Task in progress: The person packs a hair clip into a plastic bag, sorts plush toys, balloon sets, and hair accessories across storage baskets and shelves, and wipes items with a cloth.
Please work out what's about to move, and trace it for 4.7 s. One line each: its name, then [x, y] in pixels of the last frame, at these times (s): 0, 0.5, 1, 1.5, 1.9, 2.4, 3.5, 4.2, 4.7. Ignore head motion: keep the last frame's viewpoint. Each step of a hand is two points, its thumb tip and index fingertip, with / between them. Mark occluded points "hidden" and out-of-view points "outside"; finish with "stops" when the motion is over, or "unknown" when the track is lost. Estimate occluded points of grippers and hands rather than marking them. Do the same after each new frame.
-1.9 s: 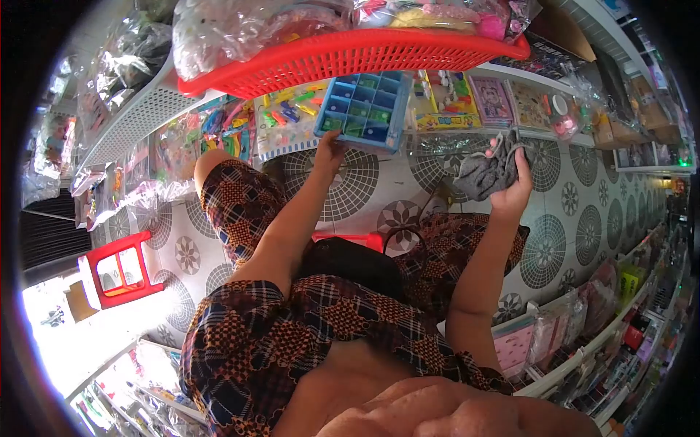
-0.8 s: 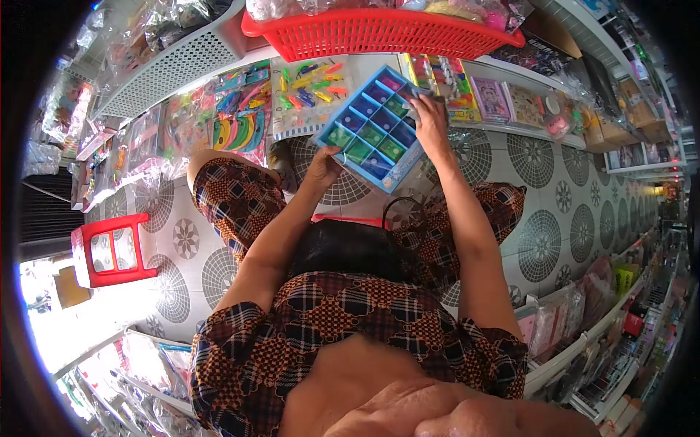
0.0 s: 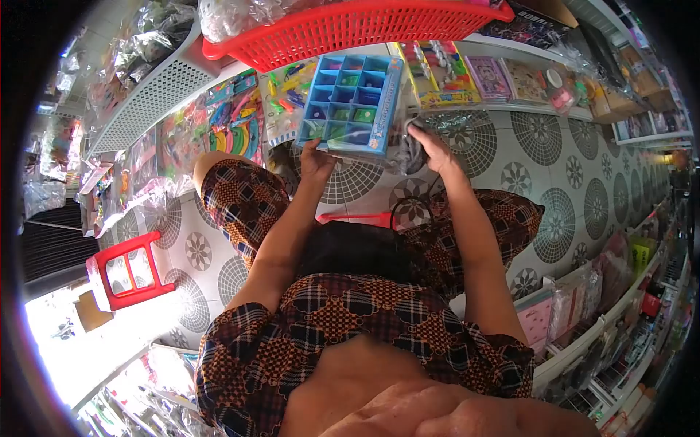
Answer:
blue compartment box: [350, 105] [357, 83] [376, 89] [368, 76] stops
grey cloth: [411, 150] [457, 131] [486, 121] [466, 114] [355, 127] [310, 135] [294, 137] [237, 92] [231, 133]
left hand: [317, 140]/[319, 130] [338, 100]/[337, 100] [367, 100]/[366, 99] [368, 118]/[372, 126] [298, 145]/[303, 148] [279, 141]/[285, 143] [253, 152]/[268, 155] [239, 167]/[241, 169] [238, 168]/[239, 171]
right hand: [412, 124]/[402, 129] [454, 117]/[451, 109] [479, 117]/[478, 107] [461, 108]/[464, 97] [374, 136]/[341, 90] [325, 125]/[304, 116] [294, 136]/[294, 129] [231, 82]/[232, 75] [243, 133]/[234, 139]

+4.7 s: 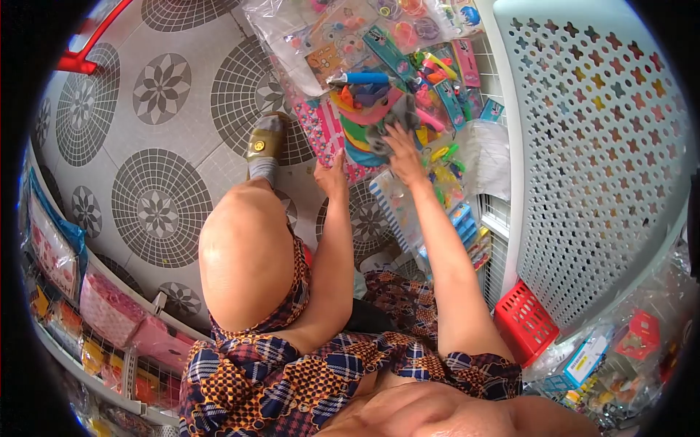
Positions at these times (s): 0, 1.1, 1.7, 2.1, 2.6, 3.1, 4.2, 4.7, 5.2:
grey cloth: [392, 127] [366, 166] [364, 145] [408, 184] [426, 160] [382, 191] [437, 165] [402, 159] [438, 206]
balloon pack with blue pump: [370, 83] [374, 137] [372, 142] [378, 135] [373, 124] [363, 128] [369, 136] [372, 142] [381, 145]
balloon pack with pink pump: [432, 114] [432, 114] [432, 114] [432, 114] [432, 114] [385, 137] [394, 142] [386, 151] [436, 187]
left hand: [341, 150]/[334, 148] [357, 141]/[355, 128] [346, 146]/[353, 139] [352, 140]/[355, 128] [370, 148]/[358, 130] [364, 145]/[356, 135] [366, 154]/[360, 137] [350, 142]/[361, 141] [344, 142]/[363, 136]
right hand: [396, 154]/[384, 137] [366, 177]/[374, 145] [362, 166]/[356, 154] [424, 180]/[420, 173] [444, 138]/[431, 143] [385, 167]/[381, 167] [440, 170]/[444, 158] [388, 161]/[394, 156] [441, 195]/[451, 188]

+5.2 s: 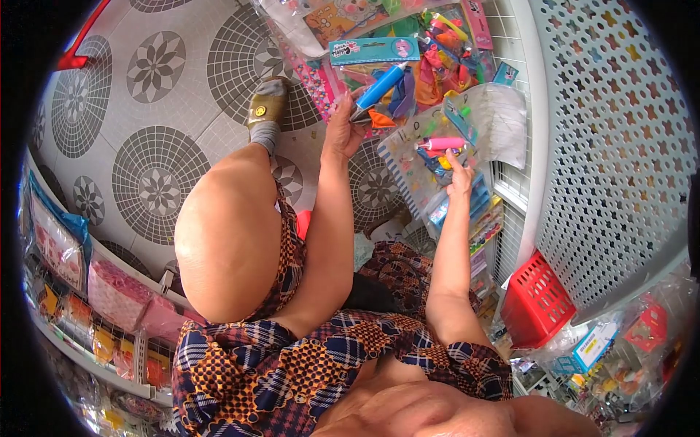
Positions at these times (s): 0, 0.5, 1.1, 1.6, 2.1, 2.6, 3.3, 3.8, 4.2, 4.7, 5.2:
grey cloth: [446, 163] [449, 120] [438, 122] [416, 167] [430, 164] [426, 179] [433, 126] [407, 167] [424, 142] [427, 150] [450, 242]
balloon pack with blue pump: [380, 85] [400, 91] [408, 99] [391, 74] [386, 63] stops
balloon pack with pink pump: [443, 142] [454, 134] [454, 134] [454, 134] [438, 140] [427, 149] [408, 123] [409, 112] [416, 98] [424, 61] [424, 61]
left hand: [344, 92]/[364, 88] [366, 95]/[384, 93] [383, 113]/[387, 101] [389, 98]/[381, 86] [381, 103]/[373, 93] [419, 152]/[426, 136] [395, 108]/[412, 105] [388, 96]/[416, 92] [402, 100]/[409, 85] [392, 96]/[402, 100] [476, 228]/[470, 227]
right hand: [449, 151]/[459, 144] [459, 130]/[465, 120] [431, 112]/[423, 96] [433, 163]/[426, 154] [440, 138]/[441, 149] [436, 153]/[431, 155] [427, 143]/[433, 133] [420, 146]/[417, 139] [439, 121]/[437, 115] [440, 144]/[438, 138] [456, 249]/[458, 237]

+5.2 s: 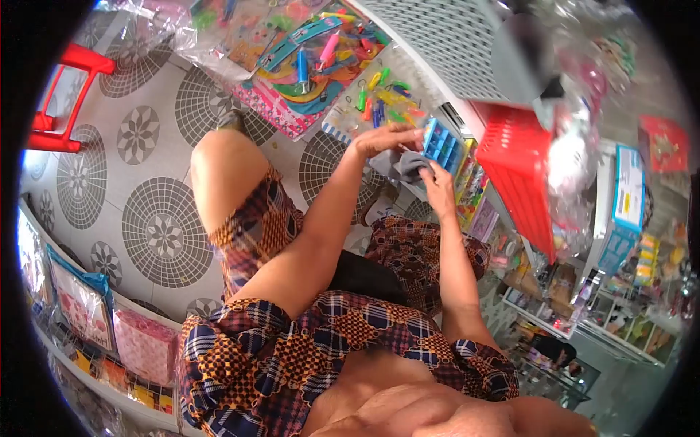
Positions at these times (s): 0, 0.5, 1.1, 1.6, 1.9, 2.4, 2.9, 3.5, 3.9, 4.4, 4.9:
grey cloth: [410, 167] [417, 219] [344, 174] [251, 122] [393, 133] [462, 237] [489, 216] [518, 199] [508, 193] [501, 183] [512, 156]
left hand: [420, 136]/[421, 144] [419, 209]/[411, 199] [328, 202]/[327, 186] [339, 187]/[348, 178] [367, 195]/[373, 183] [460, 232]/[462, 212] [486, 228]/[505, 230] [476, 130]/[468, 122] [475, 128]/[471, 126] [471, 130]/[463, 127] [474, 134]/[471, 130]
right hand: [418, 169]/[417, 159] [445, 206]/[440, 205] [478, 218]/[485, 224] [295, 109]/[281, 105] [412, 133]/[406, 142] [489, 238]/[479, 237] [492, 225]/[492, 207] [512, 190]/[522, 193] [499, 189]/[506, 187] [492, 173]/[501, 177] [498, 166]/[515, 147]

